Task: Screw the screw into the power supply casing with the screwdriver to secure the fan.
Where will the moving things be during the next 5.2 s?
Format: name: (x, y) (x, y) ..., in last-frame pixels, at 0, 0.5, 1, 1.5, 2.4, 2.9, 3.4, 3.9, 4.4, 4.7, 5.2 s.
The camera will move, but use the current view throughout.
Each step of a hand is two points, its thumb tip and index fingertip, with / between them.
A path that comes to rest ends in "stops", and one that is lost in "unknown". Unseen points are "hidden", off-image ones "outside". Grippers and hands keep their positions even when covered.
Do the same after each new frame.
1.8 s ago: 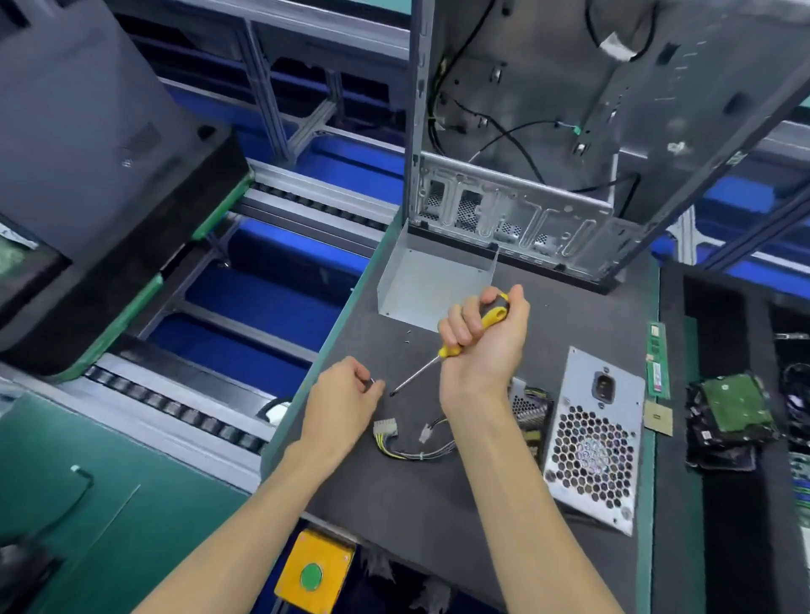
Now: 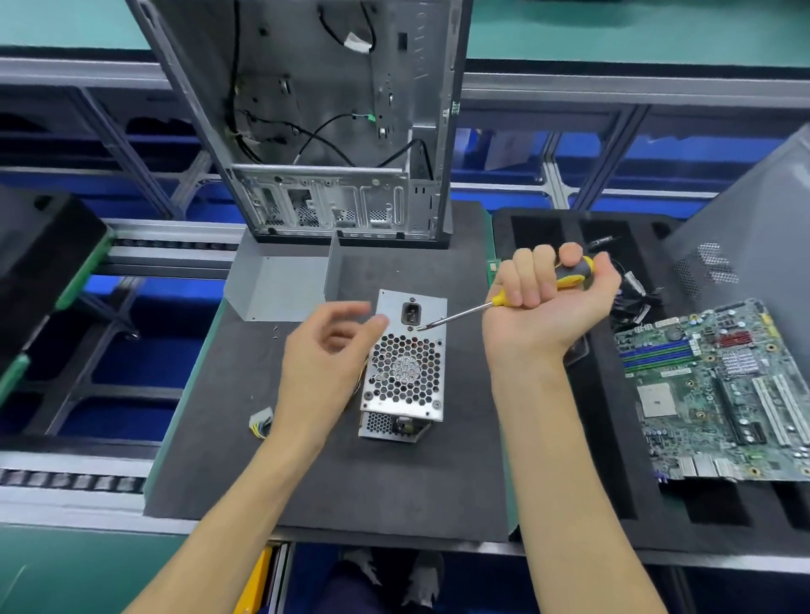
yellow and black screwdriver: (519, 294) (512, 285) (459, 278) (447, 278) (458, 281) (446, 278) (457, 278) (453, 312) hidden hidden hidden
power supply unit with fan grille and cables: (405, 366) (405, 365) (405, 364) (404, 367) (404, 369) (403, 370) (407, 371) (407, 376) stops
small fan screw: (420, 329) (443, 340) (444, 339) (441, 342) (443, 350) (441, 351) (445, 350) hidden hidden hidden hidden
left hand: (382, 316)/(371, 308) (385, 348)/(394, 362) (389, 349)/(396, 362) (388, 348)/(393, 365) (385, 345)/(387, 357) (385, 345)/(386, 360) (389, 315)/(358, 309) (462, 275)/(462, 264) (465, 278)/(466, 272) (501, 277)/(459, 264) (496, 272)/(465, 264)
right hand: (580, 253)/(552, 272) (545, 233)/(515, 261) (476, 229)/(437, 241) (448, 238)/(435, 231) (437, 243)/(450, 250) (422, 272)/(444, 265) (419, 254)/(456, 279) (421, 310)/(439, 329) (425, 320)/(430, 348) (422, 312)/(422, 341) (426, 315)/(426, 338)

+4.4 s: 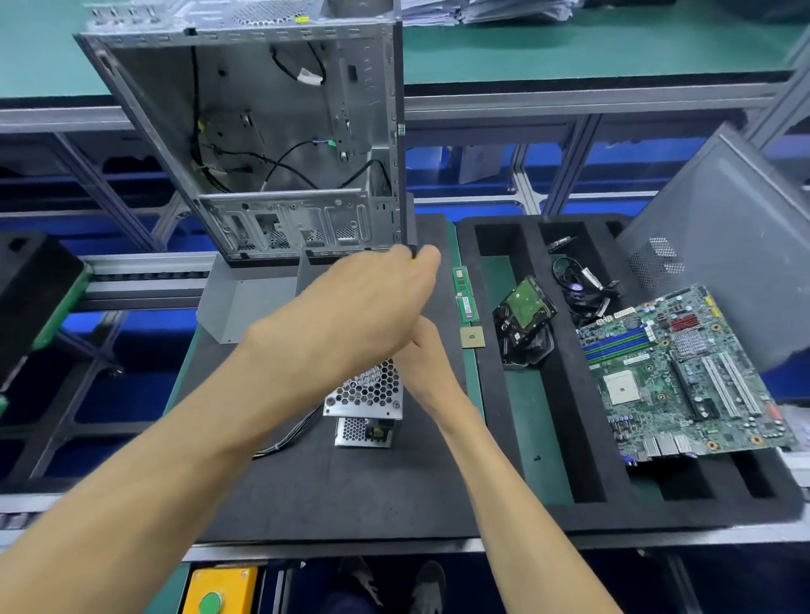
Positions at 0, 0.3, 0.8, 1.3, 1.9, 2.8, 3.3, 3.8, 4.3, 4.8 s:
yellow and black screwdriver: hidden hidden hidden hidden hidden (366, 307) (377, 314) (395, 330) hidden hidden
power supply unit with fan grille and cables: (367, 386) (367, 386) (368, 384) (366, 381) (366, 380) (368, 382) (368, 382) (368, 382) (371, 408) (371, 405)
left hand: (410, 282)/(409, 276) (440, 278)/(400, 269) (436, 274)/(406, 269) (432, 281)/(415, 275) (424, 278)/(410, 272) (392, 280)/(356, 292) (399, 291)/(371, 303) (415, 318)/(389, 326) (429, 345)/(413, 346) (427, 343)/(416, 344)
right hand: (385, 326)/(392, 352) (380, 318)/(383, 345) (384, 321)/(385, 342) (383, 322)/(389, 352) (380, 321)/(393, 351) (379, 346)/(362, 331) (385, 357)/(385, 386) (398, 378)/(396, 401) (422, 348)/(408, 370) (378, 358)/(383, 332)

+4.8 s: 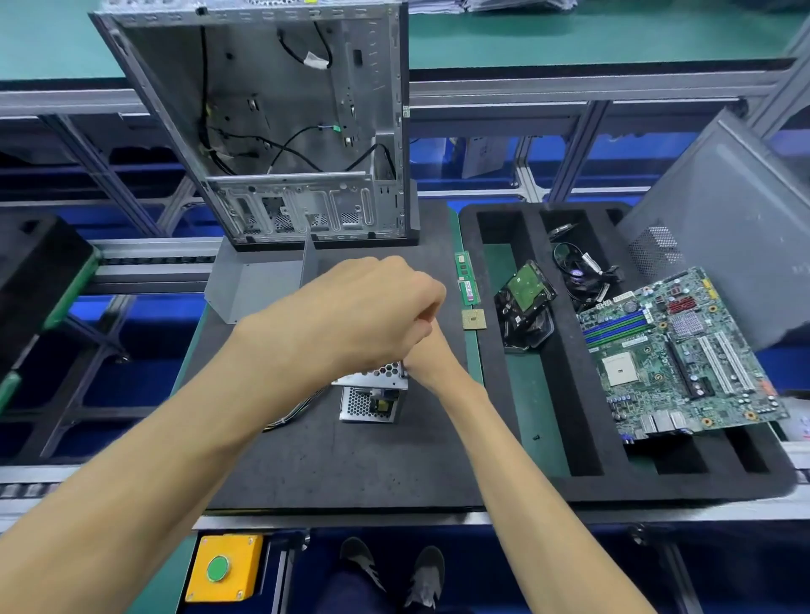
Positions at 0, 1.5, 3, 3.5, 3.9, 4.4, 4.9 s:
yellow and black screwdriver: hidden (431, 314) (323, 286) (301, 306) (322, 290) (275, 304) hidden
power supply unit with fan grille and cables: (373, 380) (382, 346) (359, 366) (372, 360) (348, 362) (374, 360) (390, 335)
left hand: (428, 309)/(418, 309) (362, 324)/(380, 349) (344, 379)/(359, 378) (342, 381)/(355, 378) (335, 380)/(353, 380) (342, 380)/(357, 373) (335, 378)/(351, 379)
right hand: (381, 332)/(386, 308) (421, 302)/(418, 334) (314, 276)/(324, 309) (276, 277)/(261, 317) (313, 283)/(317, 315) (224, 290)/(260, 325) (273, 260)/(278, 313)

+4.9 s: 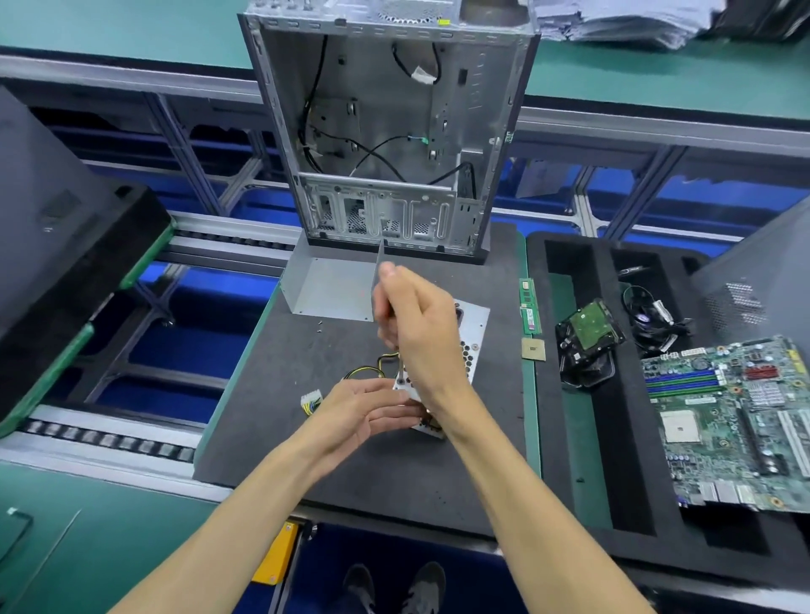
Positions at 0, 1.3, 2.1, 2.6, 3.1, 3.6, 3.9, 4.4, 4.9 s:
yellow and black screwdriver: hidden (430, 317) (405, 310) (389, 306) (348, 316) (402, 317) (372, 315) (384, 322) (398, 320)
power supply unit with fan grille and cables: (461, 354) (409, 376) (421, 383) (428, 384) (420, 383) (396, 377) (421, 383) (421, 373) (402, 382)
right hand: (387, 272)/(382, 322) (429, 286)/(418, 342) (420, 296)/(407, 349) (364, 282)/(406, 314) (329, 288)/(344, 321) (402, 306)/(395, 342) (350, 279)/(367, 322) (391, 293)/(376, 347) (387, 294)/(399, 337)

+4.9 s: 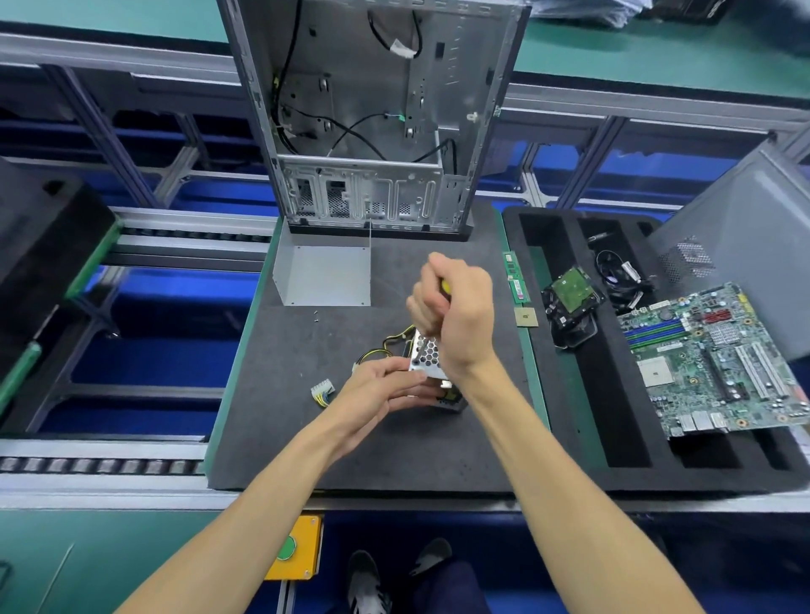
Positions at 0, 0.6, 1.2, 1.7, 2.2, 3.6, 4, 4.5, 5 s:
yellow and black screwdriver: (445, 291) (442, 304) (338, 346) (358, 334) (341, 356) stops
power supply unit with fan grille and cables: (433, 357) (432, 371) (451, 351) (486, 356) (499, 370) (454, 366) (468, 361) (466, 360) (450, 364)
left hand: (427, 373)/(435, 375) (406, 339)/(411, 314) (324, 350)/(329, 350) (352, 339)/(353, 320) (432, 350)/(441, 345) (396, 338)/(404, 317) (399, 341)/(407, 351) (416, 328)/(398, 308) (414, 338)/(418, 310)
right hand: (423, 269)/(446, 308) (464, 236)/(468, 281) (432, 308)/(485, 272) (506, 312)/(533, 283) (541, 343)/(548, 322) (494, 321)/(502, 296) (410, 315)/(412, 289) (429, 295)/(421, 287) (492, 312)/(487, 297)

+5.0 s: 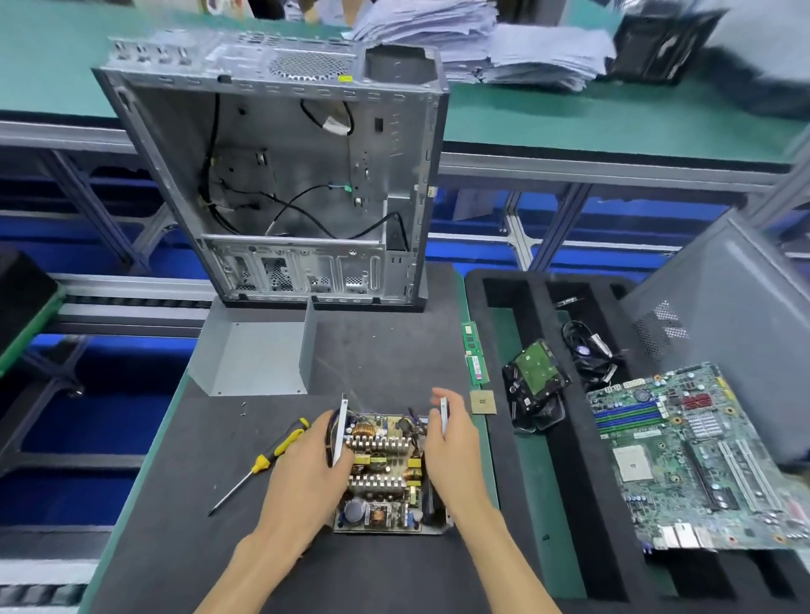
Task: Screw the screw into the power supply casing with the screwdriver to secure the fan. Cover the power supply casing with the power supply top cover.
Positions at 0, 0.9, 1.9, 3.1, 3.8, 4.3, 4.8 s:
power supply unit with fan grille and cables: (387, 471) (374, 466) stops
grey metal power supply top cover: (257, 353) (257, 353) (257, 353) (257, 353) (257, 353) (257, 353) (288, 292)
left hand: (342, 445)/(348, 410) (325, 410)/(338, 410) (311, 405)/(331, 406) (335, 397)/(337, 417) (207, 363)/(186, 352) (191, 370)/(200, 359) (198, 321)/(232, 348)
right hand: (436, 409)/(432, 389) (424, 401)/(417, 402) (423, 399)/(415, 402) (425, 403)/(417, 403) (316, 331)/(326, 326) (309, 344)/(311, 357) (347, 326)/(335, 312)

